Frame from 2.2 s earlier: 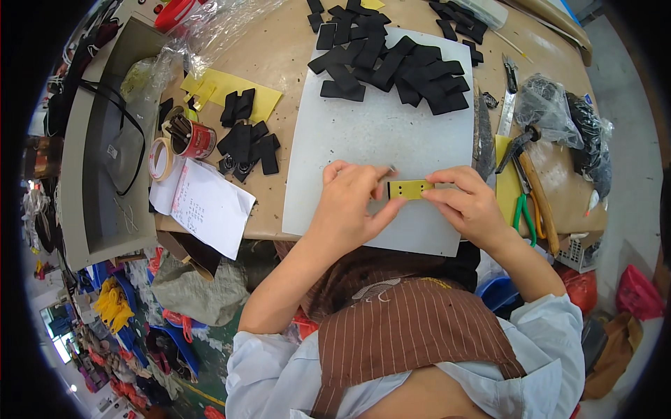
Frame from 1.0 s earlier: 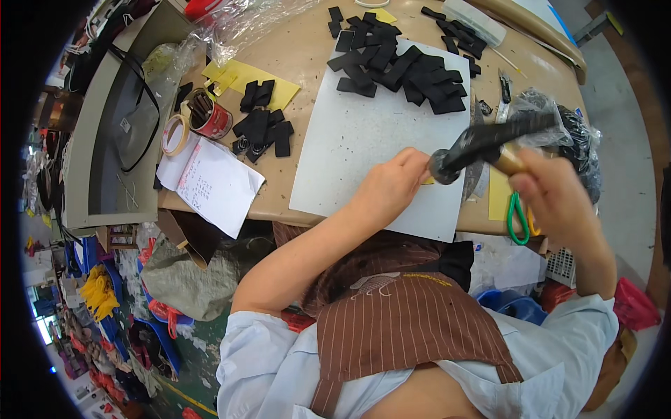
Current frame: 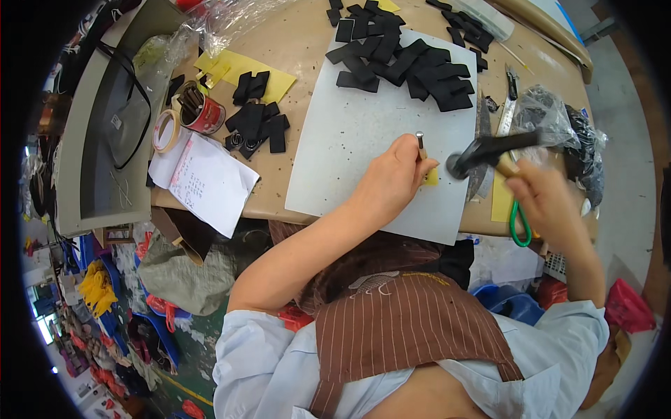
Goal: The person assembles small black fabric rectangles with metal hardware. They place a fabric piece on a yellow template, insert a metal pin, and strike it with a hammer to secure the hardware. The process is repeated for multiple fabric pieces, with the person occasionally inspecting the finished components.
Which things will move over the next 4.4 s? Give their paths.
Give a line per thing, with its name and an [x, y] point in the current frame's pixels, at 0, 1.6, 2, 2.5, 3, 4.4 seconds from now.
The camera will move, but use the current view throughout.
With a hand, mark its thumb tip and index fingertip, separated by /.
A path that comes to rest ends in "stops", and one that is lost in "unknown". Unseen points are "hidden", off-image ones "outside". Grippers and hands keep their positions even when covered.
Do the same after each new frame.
hammer with wooden handle: [508, 168] hidden [552, 154] [528, 172] stops
metal punch pin: [421, 147] [412, 159] [366, 132] [406, 177] [300, 70] [393, 170]
yellow template with holes: [428, 176] [428, 176] [418, 164] [415, 156] [432, 136] [432, 136]
black fabric rectangle: hidden hidden [419, 178] [419, 178] [277, 85] [277, 85]
black fabric rectangle: [359, 69] [359, 69] [359, 69] [359, 69] [359, 69] [419, 179]
left hand: [426, 162]/[415, 152] [411, 174]/[401, 169] [385, 133]/[384, 140] [399, 193]/[399, 176] [338, 96]/[307, 77] [397, 196]/[388, 182]

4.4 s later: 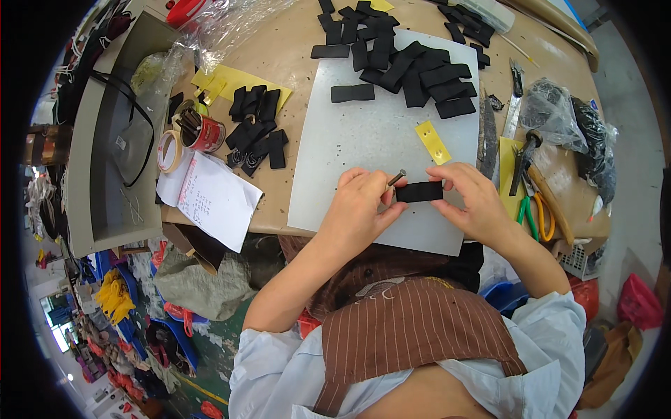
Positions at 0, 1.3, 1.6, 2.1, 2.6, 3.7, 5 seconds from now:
hammer with wooden handle: [536, 175] [536, 175] [536, 175] [536, 175] [536, 175] [536, 175] [653, 199]
metal punch pin: [394, 180] [400, 219] [404, 216] [403, 216] [392, 171] [399, 150] [433, 164]
yellow template with holes: [432, 142] [432, 142] [433, 142] [421, 183] [417, 188] [421, 188] [420, 197]
left hand: [400, 206]/[389, 194] [385, 215]/[402, 198] [386, 214]/[398, 204] [389, 218]/[383, 213] [405, 202]/[389, 189] [408, 169]/[410, 161] [439, 180]/[425, 176]
right hand: [438, 203]/[430, 170] [444, 198]/[442, 189] [439, 143]/[446, 135] [422, 180]/[424, 180] [420, 183]/[423, 181] [447, 199]/[440, 192] unknown

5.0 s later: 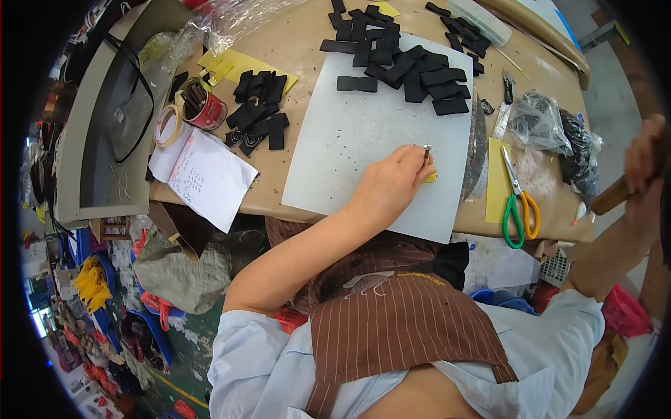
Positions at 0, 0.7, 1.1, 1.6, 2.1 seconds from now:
hammer with wooden handle: [634, 181] [478, 179] [606, 159] [626, 158] [546, 172]
metal punch pin: [427, 155] [394, 149] [417, 159] [404, 161] [372, 125]
yellow template with holes: [427, 176] [427, 176] [427, 176] [427, 176] [415, 166]
left hand: [431, 170]/[419, 165] [406, 160]/[401, 160] [407, 173]/[404, 168] [410, 173]/[396, 173] [399, 140]/[388, 146]

